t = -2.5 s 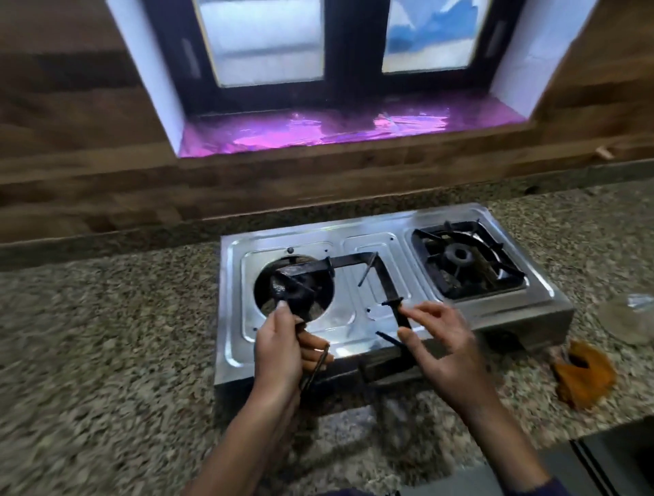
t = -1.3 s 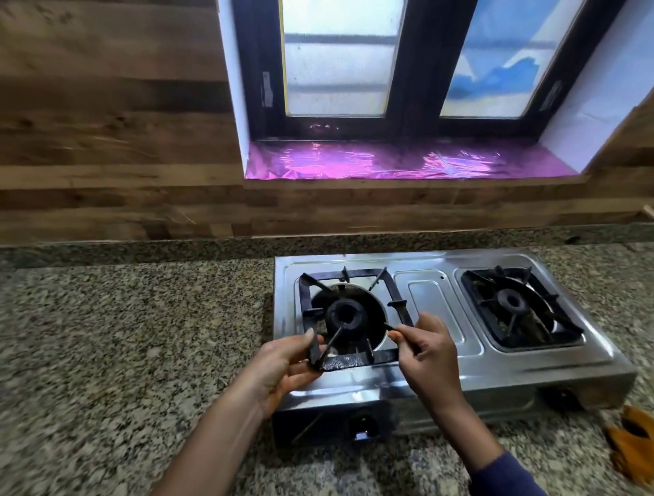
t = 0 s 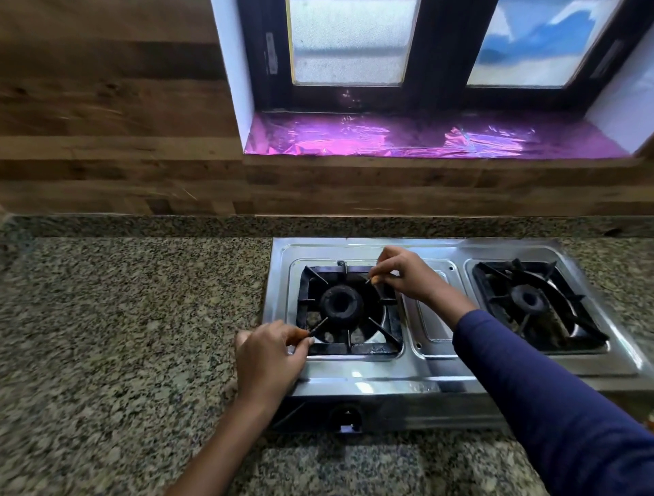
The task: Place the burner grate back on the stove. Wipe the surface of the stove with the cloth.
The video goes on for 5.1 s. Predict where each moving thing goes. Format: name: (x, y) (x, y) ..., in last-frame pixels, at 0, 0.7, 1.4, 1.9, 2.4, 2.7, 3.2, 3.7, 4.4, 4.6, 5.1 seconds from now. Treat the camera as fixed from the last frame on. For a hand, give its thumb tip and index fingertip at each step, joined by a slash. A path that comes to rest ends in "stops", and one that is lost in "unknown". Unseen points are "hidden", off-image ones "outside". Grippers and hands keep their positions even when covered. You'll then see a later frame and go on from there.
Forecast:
orange cloth: (651, 457) (651, 457) (651, 457) (651, 457) (636, 453) (630, 482) (433, 379) (346, 368) (267, 382) (266, 358) (352, 374)
left hand: (311, 341)/(306, 338) (311, 337)/(306, 334) (315, 335)/(308, 321) (547, 421)/(542, 395) (587, 489)/(617, 446) (587, 493)/(612, 448) (297, 344)/(311, 321) (278, 335)/(310, 327) (290, 317)/(305, 331) (294, 308)/(307, 330) (336, 334)/(343, 311)
right hand: (375, 281)/(370, 277) (375, 281)/(367, 270) (380, 283)/(373, 259) (651, 464)/(642, 447) outside outside (418, 396)/(435, 378) (312, 385)/(343, 357) (244, 416)/(245, 383) (237, 388)/(248, 360) (344, 395)/(346, 361)

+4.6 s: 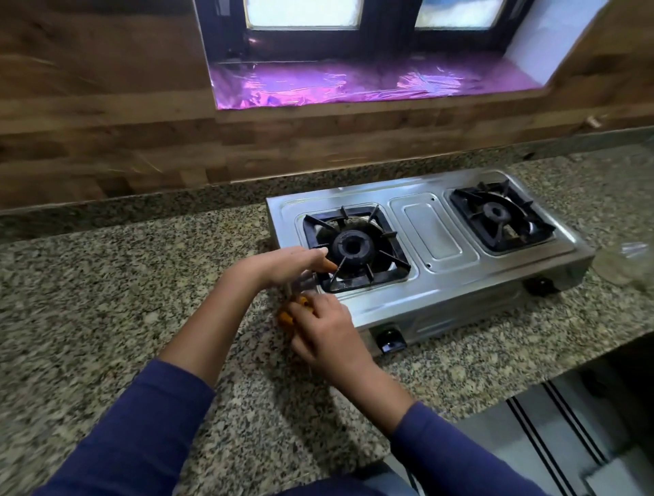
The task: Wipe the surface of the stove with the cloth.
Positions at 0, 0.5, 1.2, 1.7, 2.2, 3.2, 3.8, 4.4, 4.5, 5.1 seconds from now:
orange cloth: (294, 313) (373, 307) (376, 228) (451, 291) (505, 263) (535, 254) (553, 263) (571, 280) (565, 274) (522, 231)
left hand: (329, 251)/(339, 271) (374, 265)/(368, 247) (429, 282)/(400, 261) (475, 249)/(462, 237) (542, 244)/(535, 220) (550, 242)/(536, 220) (536, 242)/(532, 221) (529, 245)/(530, 223) (528, 245)/(529, 224) (534, 242)/(533, 221)
right hand: (295, 336)/(291, 311) (390, 315)/(381, 289) (402, 228)/(394, 218) (501, 289)/(483, 269) (549, 254)/(543, 241) (577, 249)/(566, 230) (590, 259)/(588, 239) (597, 270)/(613, 260) (591, 267)/(606, 255) (560, 226)/(551, 219)

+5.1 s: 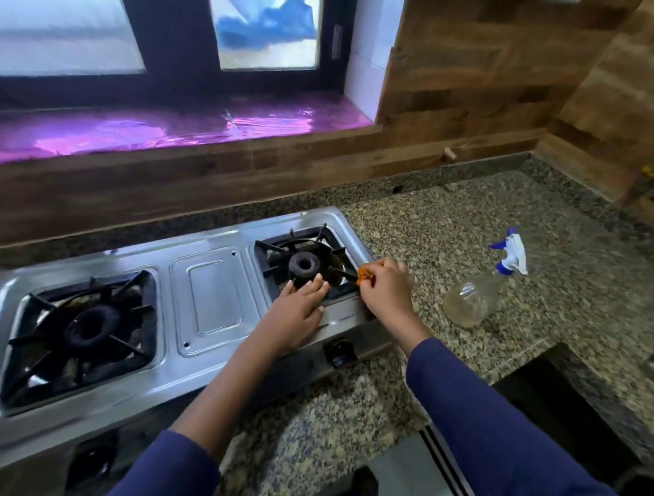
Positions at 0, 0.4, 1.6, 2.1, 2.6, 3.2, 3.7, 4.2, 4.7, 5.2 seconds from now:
orange cloth: (365, 275) (348, 242) (500, 333) (476, 315) (474, 307) (429, 312) (384, 300) (361, 260) (360, 305) (376, 293)
left hand: (322, 302)/(328, 275) (320, 303)/(330, 281) (471, 325)/(480, 295) (461, 289)/(475, 288) (443, 289)/(441, 291) (434, 302)/(433, 291) (323, 291)/(319, 265) (308, 312)/(306, 287) (312, 301)/(307, 285) (323, 289)/(305, 281)
right hand: (368, 277)/(364, 267) (354, 245)/(341, 237) (507, 332)/(473, 312) (493, 318)/(498, 314) (500, 282)/(500, 286) (448, 306)/(439, 292) (383, 297)/(384, 268) (355, 259)/(348, 239) (369, 336)/(343, 312) (390, 322)/(371, 301)

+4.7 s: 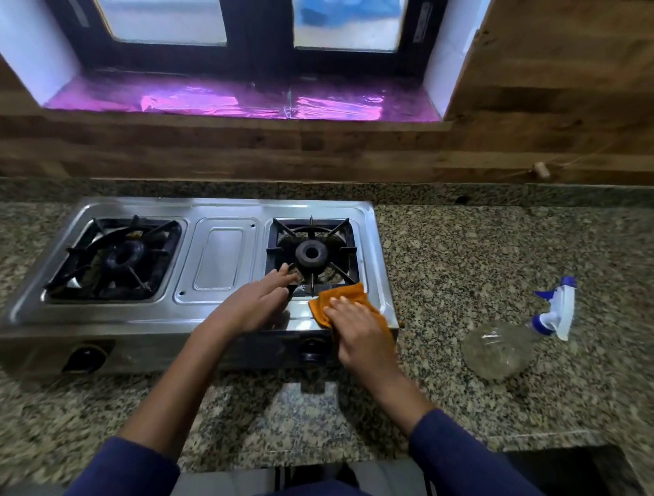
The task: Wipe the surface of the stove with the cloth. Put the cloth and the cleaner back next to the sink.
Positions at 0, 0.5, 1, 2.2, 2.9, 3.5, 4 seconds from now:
orange cloth: (347, 310) (370, 303) (456, 394) (458, 374) outside outside outside
clear spray bottle with white and blue nozzle: (517, 340) (517, 340) (517, 340) (519, 337) outside outside outside
left hand: (287, 290)/(298, 273) (302, 281)/(298, 269) (435, 355)/(441, 354) (459, 343)/(461, 350) outside outside outside
right hand: (347, 344)/(327, 311) (376, 338)/(361, 309) (478, 390)/(475, 368) (507, 323)/(529, 321) outside outside outside

